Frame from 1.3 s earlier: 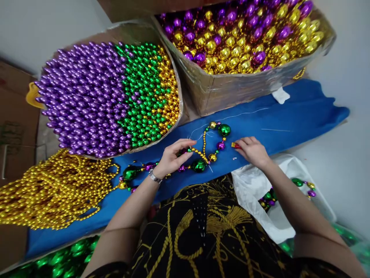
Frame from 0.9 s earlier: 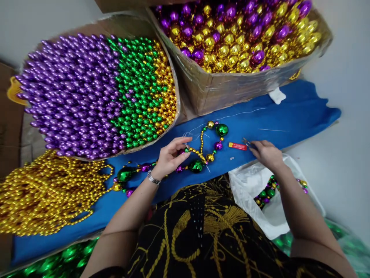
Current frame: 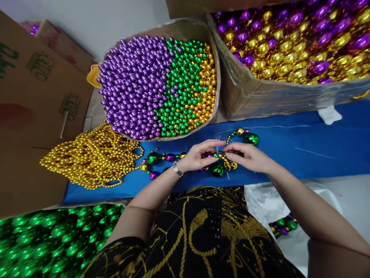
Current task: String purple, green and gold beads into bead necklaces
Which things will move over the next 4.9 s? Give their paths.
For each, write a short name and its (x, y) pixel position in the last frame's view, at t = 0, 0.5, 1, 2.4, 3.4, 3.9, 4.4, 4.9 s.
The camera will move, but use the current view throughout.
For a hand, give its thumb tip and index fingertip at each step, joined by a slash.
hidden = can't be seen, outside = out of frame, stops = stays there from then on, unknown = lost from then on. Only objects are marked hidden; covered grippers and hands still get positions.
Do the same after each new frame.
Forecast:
purple, green and gold bead necklace: (208, 164) (215, 162) (216, 163) (204, 166) hidden hidden outside (300, 237)
metal thread snips: (230, 151) (274, 148) (282, 152) stops
red lighter: (265, 160) (265, 160) (259, 156) (227, 141) hidden hidden outside (323, 196)
left hand: (218, 162)/(225, 145) (217, 158)/(221, 138) (216, 157)/(220, 136) (217, 156)/(221, 134) unknown
right hand: (225, 156)/(221, 154) (276, 151)/(278, 145) (262, 160)/(257, 155) (220, 145)/(223, 145) unknown

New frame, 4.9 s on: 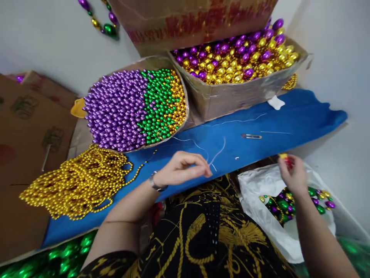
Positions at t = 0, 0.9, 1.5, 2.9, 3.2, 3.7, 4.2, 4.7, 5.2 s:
red lighter: (287, 161) (231, 148) stops
long heaped gold bead strand: (78, 184) (78, 184) (78, 184) (76, 178) stops
left hand: (206, 168)/(210, 175) (169, 151)/(172, 146) (170, 156)/(172, 157) (180, 154)/(182, 157) (176, 152)/(177, 153) (178, 150)/(180, 153) (176, 150)/(178, 152) (177, 152)/(179, 152) (181, 151)/(182, 154)
right hand: (276, 163)/(278, 160) (244, 162)/(243, 159) (197, 151)/(200, 153) (184, 155)/(178, 152) (184, 153)/(184, 156) (181, 155)/(181, 151) (185, 154)/(183, 155) (188, 154)/(183, 150) (184, 157)/(182, 151)

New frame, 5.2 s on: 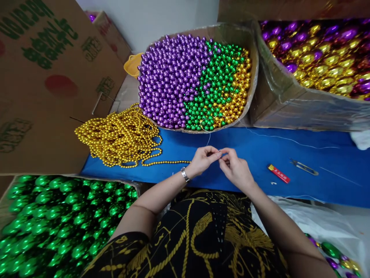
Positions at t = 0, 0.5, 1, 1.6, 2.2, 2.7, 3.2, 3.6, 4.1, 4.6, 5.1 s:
short gold bead strand: hidden hidden hidden hidden (213, 152) (210, 156) (214, 160) (208, 171) (206, 181) (210, 180) (209, 180)
left hand: (224, 153)/(220, 156) (223, 158)/(219, 160) (222, 154)/(220, 156) (214, 156)/(214, 150) (203, 156)/(203, 155) (201, 161)/(202, 160) (198, 166)/(199, 162) (173, 171)/(174, 168) (172, 180)/(175, 177) (172, 179)/(173, 177) (171, 177)/(172, 178)
right hand: (220, 160)/(220, 152) (225, 155)/(222, 154) (222, 157)/(220, 153) (241, 147)/(239, 148) (235, 151)/(224, 146) (240, 153)/(231, 147) (237, 158)/(234, 158) (249, 176)/(252, 176) (244, 183)/(246, 186) (245, 182)/(250, 185) (244, 183)/(250, 185)

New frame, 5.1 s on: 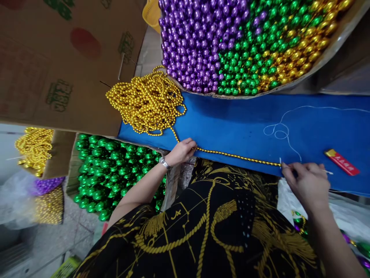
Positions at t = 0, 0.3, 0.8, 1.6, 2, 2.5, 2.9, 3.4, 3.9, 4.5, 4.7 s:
metal thread snips: outside outside outside outside (352, 136) (262, 123) (285, 123) (294, 122) (335, 154) outside (329, 153)
short gold bead strand: (238, 157) (245, 149) (293, 113) (366, 116) (366, 116) (366, 116) (366, 116) (366, 116) (363, 118) (323, 123) (324, 123)
left hand: (195, 149)/(196, 150) (197, 144)/(199, 144) (226, 125)/(222, 128) (196, 122)/(194, 123) (196, 121)/(194, 124) (192, 121)/(191, 124) (191, 114)/(190, 113) (285, 112)/(286, 114) (348, 107)/(349, 129) (312, 138)/(305, 142) (315, 140)/(307, 143)
right hand: (283, 166)/(288, 169) (293, 154)/(299, 155) (239, 128)/(234, 116) outside (351, 145)/(347, 134) (259, 127)/(259, 121) (278, 127)/(280, 118) (292, 133)/(291, 127) (308, 148)/(305, 152) (361, 159)/(361, 149) (318, 157)/(318, 147)

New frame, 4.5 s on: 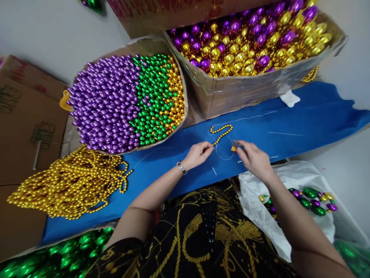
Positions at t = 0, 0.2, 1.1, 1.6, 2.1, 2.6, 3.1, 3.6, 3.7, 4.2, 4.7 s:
metal thread snips: (237, 144) (225, 153) (283, 165) (259, 164) (295, 166) (304, 171) (260, 165) (266, 148) stops
short gold bead strand: (224, 131) (224, 131) (222, 134) (222, 134) (224, 134) (224, 134) (223, 135) (225, 135) (224, 136) (216, 139) (211, 139)
long thin needle: (286, 134) (286, 134) (286, 134) (286, 134) (286, 134) (286, 134) (286, 134) (286, 134) (286, 134) (260, 143) (218, 159)
left hand: (212, 149)/(212, 152) (213, 150)/(213, 153) (202, 146)/(200, 148) (203, 148)/(201, 150) (207, 150)/(204, 151) (203, 150)/(201, 151) (204, 152)/(202, 154) (205, 151)/(203, 154) (204, 151)/(203, 153) (201, 148)/(200, 150) (203, 153)/(205, 153)
right hand: (238, 149)/(238, 142) (225, 157)/(224, 150) (269, 164)/(270, 164) (255, 166)/(256, 165) (286, 166)/(286, 160) (297, 167)/(299, 165) (259, 167)/(255, 164) (268, 150)/(268, 144) (277, 143)/(274, 137) (281, 135)/(282, 135) (211, 158)/(209, 155)

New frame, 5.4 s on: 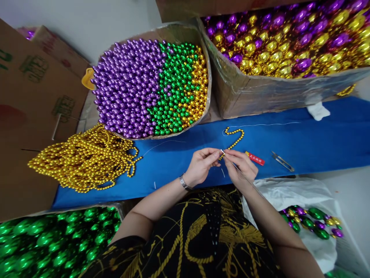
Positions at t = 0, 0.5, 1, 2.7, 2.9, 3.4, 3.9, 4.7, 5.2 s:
short gold bead strand: (235, 141) (235, 140) (235, 140) (276, 134) stops
long thin needle: (236, 164) (237, 168) (239, 176) hidden (202, 130) (198, 134) (207, 133) (245, 113) (229, 113)
small green bead: hidden hidden hidden hidden (164, 117) (175, 121) (188, 120) (252, 128) (240, 128)
left hand: (221, 153)/(221, 153) (222, 154)/(221, 153) (221, 153)/(222, 153) (161, 119)/(164, 120) (166, 117)/(168, 113) (173, 117)/(171, 118) (193, 122)/(184, 115) (259, 55)/(266, 40) (209, 86)/(210, 81)
right hand: (225, 159)/(224, 155) (225, 160)/(223, 155) (223, 160)/(221, 156) (248, 114)/(242, 108) (217, 140)/(212, 137) (216, 147)/(209, 142) (223, 146)/(216, 140) (257, 135)/(252, 132) (245, 137)/(243, 133)

